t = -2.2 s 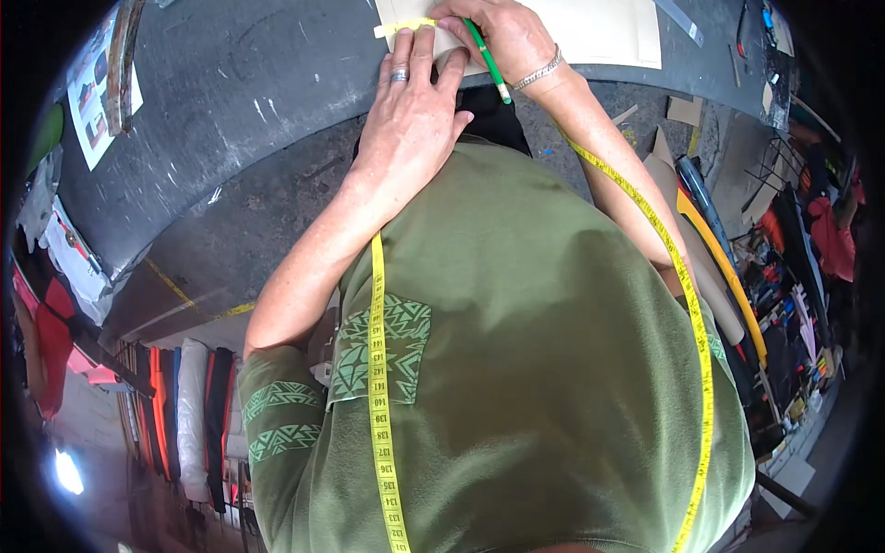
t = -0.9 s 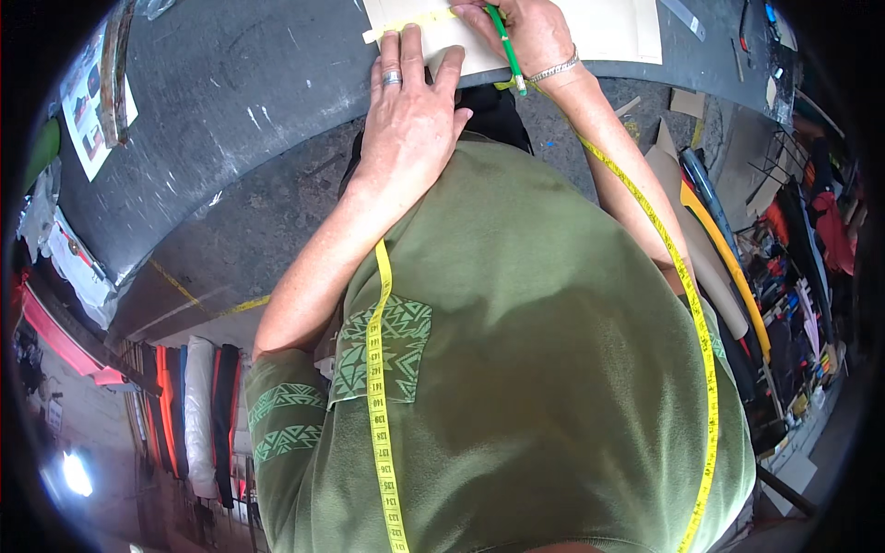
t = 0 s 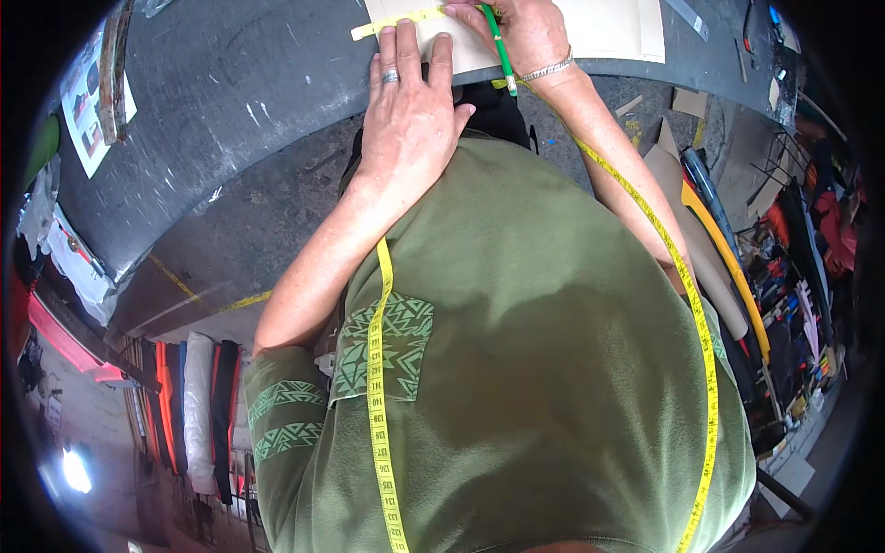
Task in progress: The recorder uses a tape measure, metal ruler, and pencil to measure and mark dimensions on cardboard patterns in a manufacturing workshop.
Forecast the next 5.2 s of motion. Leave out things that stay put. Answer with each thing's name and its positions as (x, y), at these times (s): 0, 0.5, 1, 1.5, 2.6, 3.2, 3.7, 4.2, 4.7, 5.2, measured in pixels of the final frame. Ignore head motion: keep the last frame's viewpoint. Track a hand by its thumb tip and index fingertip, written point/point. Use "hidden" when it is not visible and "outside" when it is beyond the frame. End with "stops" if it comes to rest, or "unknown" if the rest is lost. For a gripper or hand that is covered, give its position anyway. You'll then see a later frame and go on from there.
green pencil: (501, 47) (498, 47) (496, 47) (498, 45) (590, 1) outside outside (546, 6) outside outside
left hand: (471, 105)/(448, 36) (469, 104)/(445, 36) (470, 105)/(445, 36) (472, 104)/(446, 35) (465, 102)/(448, 33) (464, 102)/(446, 33) (455, 88)/(443, 34) (448, 84)/(443, 36) (451, 89)/(444, 35) (446, 83)/(443, 37)
right hand: (460, 9)/(471, 4) (458, 8)/(471, 2) (457, 9)/(467, 3) (456, 8)/(467, 3) outside outside (449, 2)/outside outside outside/(487, 1) outside/(486, 3)

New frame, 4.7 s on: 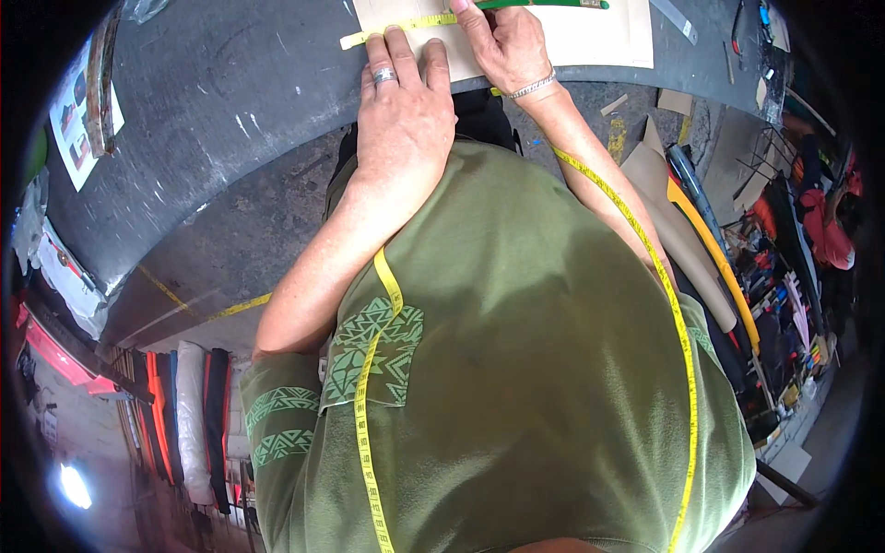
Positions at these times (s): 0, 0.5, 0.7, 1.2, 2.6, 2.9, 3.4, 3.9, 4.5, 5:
green pencil: (542, 3) (540, 3) (525, 13) (507, 54) (495, 36) (487, 7) (489, 4) (491, 2) outside outside
yellow tape measure: (426, 22) (425, 23) (426, 22) (431, 23) (421, 13) outside outside outside outside outside
left hand: (440, 97)/(434, 43) (436, 91)/(433, 45) (437, 91)/(434, 44) (456, 116)/(440, 43) (479, 100)/(432, 30) (476, 62)/(425, 1) (472, 58)/outside (469, 60)/outside (465, 46)/outside (459, 38)/outside
right hand: (465, 4)/(478, 8) (465, 6)/(477, 10) (460, 9)/(477, 14) (478, 31)/(486, 6) (475, 9)/(478, 1) outside outside outside outside outside

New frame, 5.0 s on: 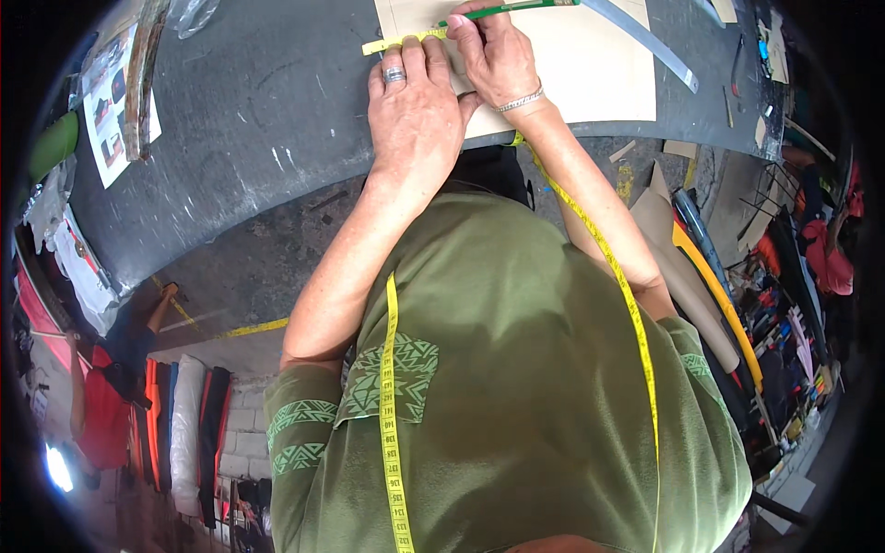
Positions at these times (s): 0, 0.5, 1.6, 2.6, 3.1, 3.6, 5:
green pencil: (509, 8) (504, 11) (524, 12) (654, 61) (657, 108) (642, 96) (485, 135)
long metal ruler: (610, 12) (610, 12) (610, 12) (610, 12) (610, 12) (610, 12) (432, 90)
beige cardboard pattern sheets: (553, 35) (553, 35) (553, 35) (553, 35) (557, 47) (524, 23) (531, 53)
yellow tape measure: (422, 36) hidden (447, 36) (578, 199) (593, 354) stops
right hand: (459, 24)/(464, 12) (457, 26)/(462, 20) (483, 19)/(490, 14) (645, 35)/(662, 22) (644, 91)/(661, 74) (628, 83)/(650, 67) (464, 117)/(476, 116)

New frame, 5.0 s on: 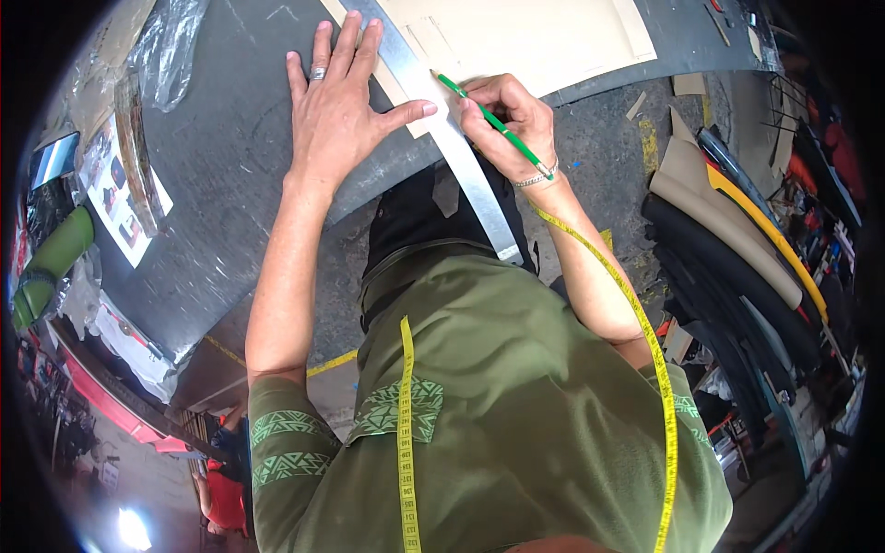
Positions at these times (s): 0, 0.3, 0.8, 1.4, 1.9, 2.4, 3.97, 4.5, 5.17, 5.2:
green pencil: (492, 122) (492, 120) (492, 121) (490, 121) (487, 89) (519, 116) (511, 117) (489, 61) (567, 110) (573, 107)
long metal ruler: (422, 90) (422, 88) (421, 85) (421, 81) (425, 80) (429, 80) hidden (458, 73) (445, 64) (437, 61)
right hand: (465, 109)/(476, 105) (464, 109)/(476, 104) (464, 109)/(477, 107) (461, 109)/(475, 107) (453, 76)/(462, 70) (492, 99)/(500, 99) (482, 101)/(495, 101) (470, 56)/(459, 46) (530, 51)/(510, 53) (533, 50)/(515, 51)

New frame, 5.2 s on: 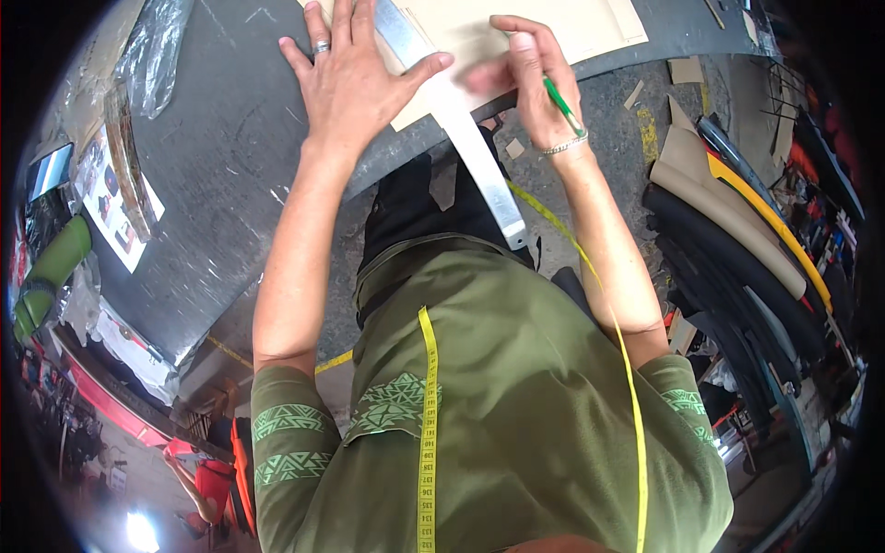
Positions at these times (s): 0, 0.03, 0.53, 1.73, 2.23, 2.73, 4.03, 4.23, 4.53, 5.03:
green pencil: (556, 97) (563, 94) (497, 11) outside hidden hidden (489, 10) (420, 44) (484, 4) (403, 26)
long metal ruler: (418, 53) (410, 50) (338, 114) (333, 84) (331, 79) hidden hidden (344, 124) hidden hidden
left hand: (482, 66)/outside (460, 61)/outside (364, 60)/(336, 10) (397, 79)/(334, 13) (397, 78)/(335, 13) unknown
right hand: (515, 38)/(496, 41) (518, 36)/(501, 39) (485, 70)/(456, 55) (453, 28)/(467, 28) outside outside (440, 47)/(448, 50) (437, 43)/(444, 43) (435, 36)/(443, 41) (424, 16)/(428, 17)

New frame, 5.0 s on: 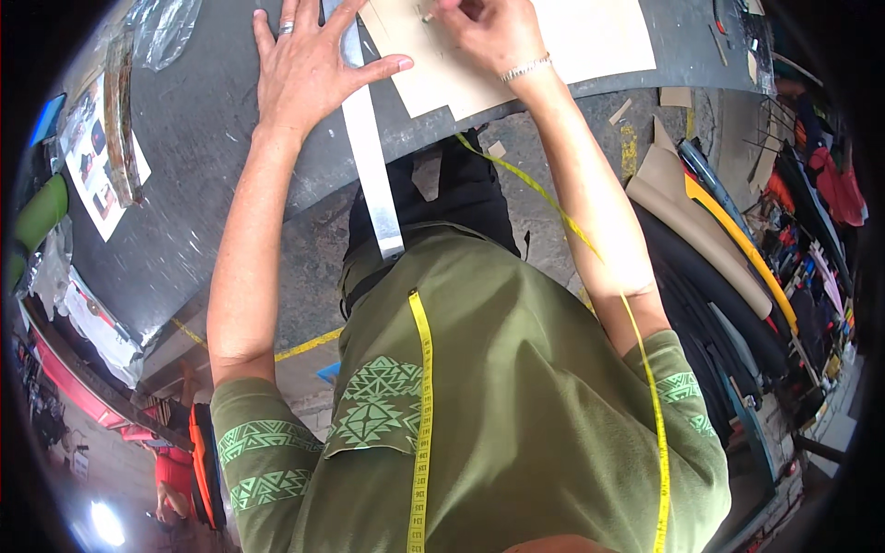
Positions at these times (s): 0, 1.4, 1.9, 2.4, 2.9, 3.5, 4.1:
green pencil: (430, 17) (649, 35) (657, 47) (655, 69) (500, 6) (492, 7) (491, 10)
long metal ruler: hidden (376, 124) (405, 7) stops
beige cardboard pattern sheets: (553, 21) (493, 19) outside outside outside stops
right hand: (452, 11)/(457, 13) (612, 63)/(598, 41) (631, 66)/(635, 41) (643, 95)/(628, 98) (468, 15)/(462, 11) (461, 22)/(462, 18) (462, 29)/(461, 29)

